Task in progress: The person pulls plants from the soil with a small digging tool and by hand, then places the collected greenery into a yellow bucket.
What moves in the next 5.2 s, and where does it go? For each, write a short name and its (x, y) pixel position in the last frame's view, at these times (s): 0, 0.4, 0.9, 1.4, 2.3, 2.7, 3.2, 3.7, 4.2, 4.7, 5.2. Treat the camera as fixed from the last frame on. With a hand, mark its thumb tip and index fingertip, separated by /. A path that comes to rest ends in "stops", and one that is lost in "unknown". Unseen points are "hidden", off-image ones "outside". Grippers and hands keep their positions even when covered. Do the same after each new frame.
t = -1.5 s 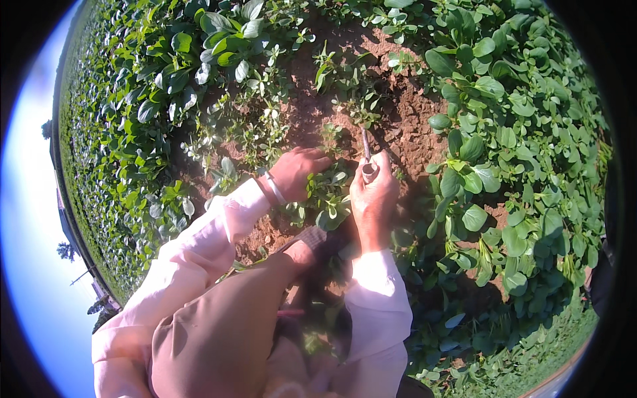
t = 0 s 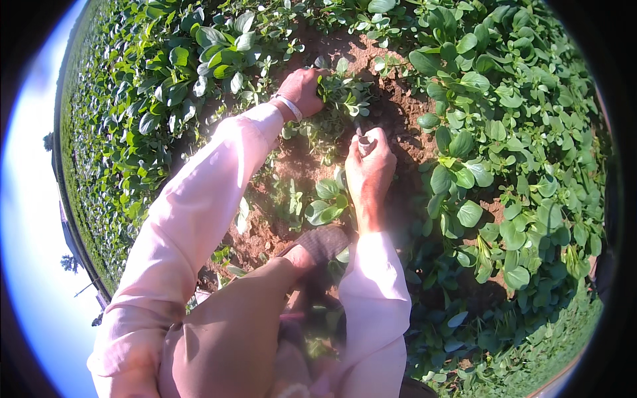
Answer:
small metal digging tool: (360, 134) (396, 183) (414, 204) (418, 208) (352, 104) (334, 109) (378, 161) (368, 213) (339, 225) (331, 239) (329, 237)
bunch of leafy weeds: (342, 98) (362, 146) (336, 185) (362, 197) (323, 176) (309, 129) (338, 93) (260, 159) (278, 224) (313, 214) (310, 205)
left hand: (323, 97)/(328, 77) (328, 141)/(360, 116) (319, 173)/(342, 150) (344, 188)/(366, 175) (305, 173)/(317, 148) (298, 141)/(305, 108) (318, 90)/(329, 73) (250, 162)/(256, 143) (259, 237)/(268, 216) (292, 213)/(311, 188) (296, 206)/(306, 185)
right hand: (354, 142)/(364, 144) (393, 212)/(396, 230) (410, 230)/(410, 248) (413, 238)/(414, 257) (351, 122)/(360, 123) (328, 123)/(337, 121) (381, 184)/(389, 197) (377, 236)/(387, 241) (354, 248)/(357, 245) (330, 246)/(338, 252) (325, 244)/(333, 243)

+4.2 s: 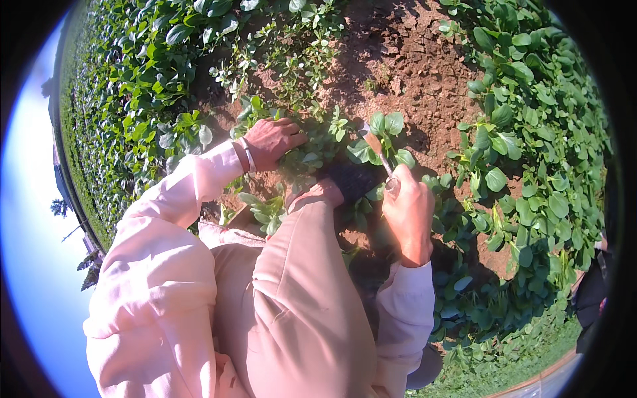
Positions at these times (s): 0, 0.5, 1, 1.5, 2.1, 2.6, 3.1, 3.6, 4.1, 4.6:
small metal digging tool: (383, 159) (367, 174) (366, 171) (418, 244) (409, 249) (410, 238) (402, 249) (396, 228) (419, 239) (433, 222)
bunch of leafy weeds: (312, 149) (347, 147) (346, 138) (359, 173) (391, 199) (396, 207) (378, 179) (380, 201) (426, 181) (425, 182)
left hand: (288, 160)/(302, 139) (324, 143)/(350, 122) (332, 136)/(346, 117) (341, 165)/(368, 150) (375, 184)/(400, 177) (392, 191)/(417, 195) (370, 167)/(392, 160) (372, 182)/(395, 187) (415, 162)/(450, 152) (420, 167)/(443, 165)
right hand: (393, 186)/(398, 182) (364, 181)/(372, 188) (361, 177)/(369, 178) (407, 260)/(405, 274) (401, 252)/(401, 264) (406, 234)/(408, 244) (394, 256)/(398, 265) (387, 234)/(392, 240) (409, 246)/(410, 259) (426, 224)/(428, 233)

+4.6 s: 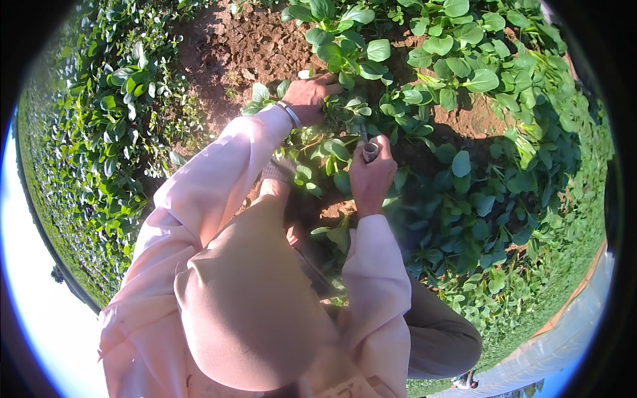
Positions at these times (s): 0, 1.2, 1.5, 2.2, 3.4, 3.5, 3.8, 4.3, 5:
small metal digging tool: (365, 138) (387, 197) (383, 195) (372, 188) (291, 182) (290, 183) (279, 174) (282, 192) (272, 188)
bunch of leafy weeds: (340, 116) (430, 35) outside hidden hidden hidden hidden hidden hidden
left hand: (324, 110)/(340, 91) outside/(447, 10) outside unknown
right hand: (361, 145)/(370, 151) (369, 215)/(379, 217) (358, 225)/(371, 222) (368, 213)/(370, 231) (291, 189)/(302, 188) (292, 191)/(303, 190) (275, 179)/(284, 175) (282, 197)/(293, 193) (272, 197)/(284, 191)

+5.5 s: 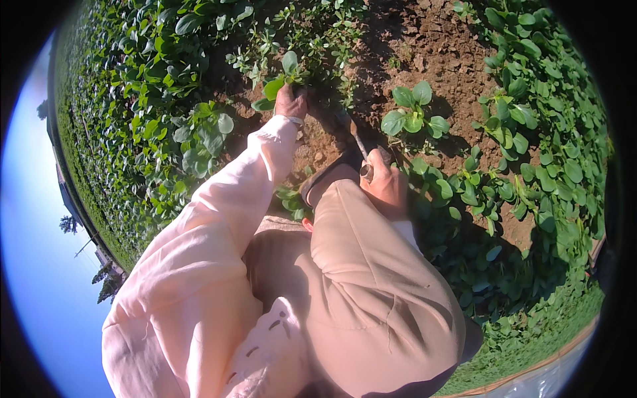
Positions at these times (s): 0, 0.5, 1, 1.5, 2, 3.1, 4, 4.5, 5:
small metal digging tool: (360, 144) (348, 138) (348, 134) (364, 110) (354, 63) (418, 100) (380, 55) (373, 51) (346, 43)
bunch of leafy weeds: hidden (317, 82) (309, 88) (316, 66) (303, 31) (323, 9) outside outside (273, 22)
left hand: (303, 90)/(301, 83) (304, 88)/(303, 74) (300, 96)/(298, 84) (301, 86)/(299, 82) (289, 46)/(291, 43) (339, 24)/(333, 16) (342, 15)/(336, 10) (346, 16)/(338, 8) (289, 25)/(278, 24)
right hand: (364, 163)/(370, 160) (349, 144)/(355, 142) (349, 147)/(356, 142) (368, 133)/(376, 138) (351, 75)/(359, 71) (410, 123)/(416, 135) (378, 82)/(387, 76) (370, 74)/(378, 67) (348, 65)/(355, 60)

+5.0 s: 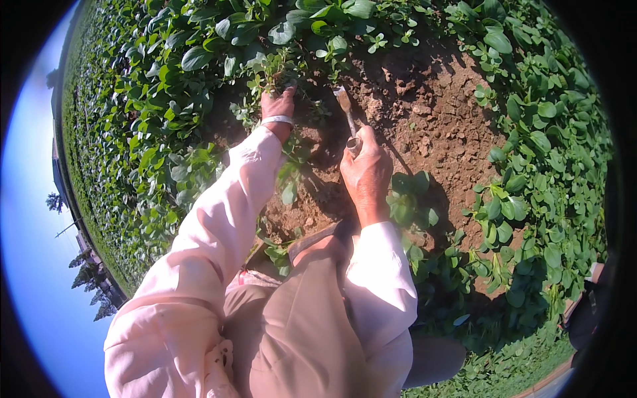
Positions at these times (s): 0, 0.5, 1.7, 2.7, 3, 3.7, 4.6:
small metal digging tool: (350, 119) (339, 100) (332, 138) (306, 132) (304, 140) (292, 117) (313, 154)
bunch of leafy weeds: (278, 74) (321, 51) (274, 75) (237, 82) (234, 101) (234, 84) (225, 99)
left hand: (294, 81)/(283, 75) (326, 72)/(316, 56) (282, 91)/(274, 84) (250, 92)/(240, 88) (247, 111)/(239, 107) (242, 91)/(242, 92) (232, 114)/(230, 113)
right hand: (348, 144)/(356, 142) (334, 111)/(342, 108) (327, 151)/(335, 150) (314, 152)/(320, 145) (312, 156)/(313, 148) (292, 125)/(297, 120) (322, 168)/(327, 165)

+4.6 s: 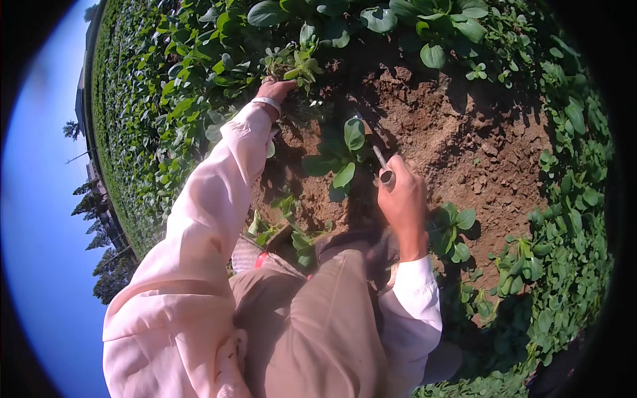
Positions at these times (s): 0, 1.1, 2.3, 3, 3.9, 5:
small metal digging tool: (380, 157) (355, 169) (444, 241) (430, 328) (444, 339) (386, 197)
bunch of leafy weeds: (293, 64) (319, 102) (295, 60) (439, 243) hidden (302, 119)
left hand: (297, 83)/(294, 79) (315, 121)/(313, 120) (306, 88)/(309, 79) (414, 243)/(432, 237) (346, 119)/(352, 108) (299, 141)/(299, 132)
right hand: (384, 175)/(391, 174) (358, 173)/(363, 165) (437, 264)/(438, 282) (413, 336)/(405, 346) (426, 343)/(418, 350) (388, 204)/(399, 206)

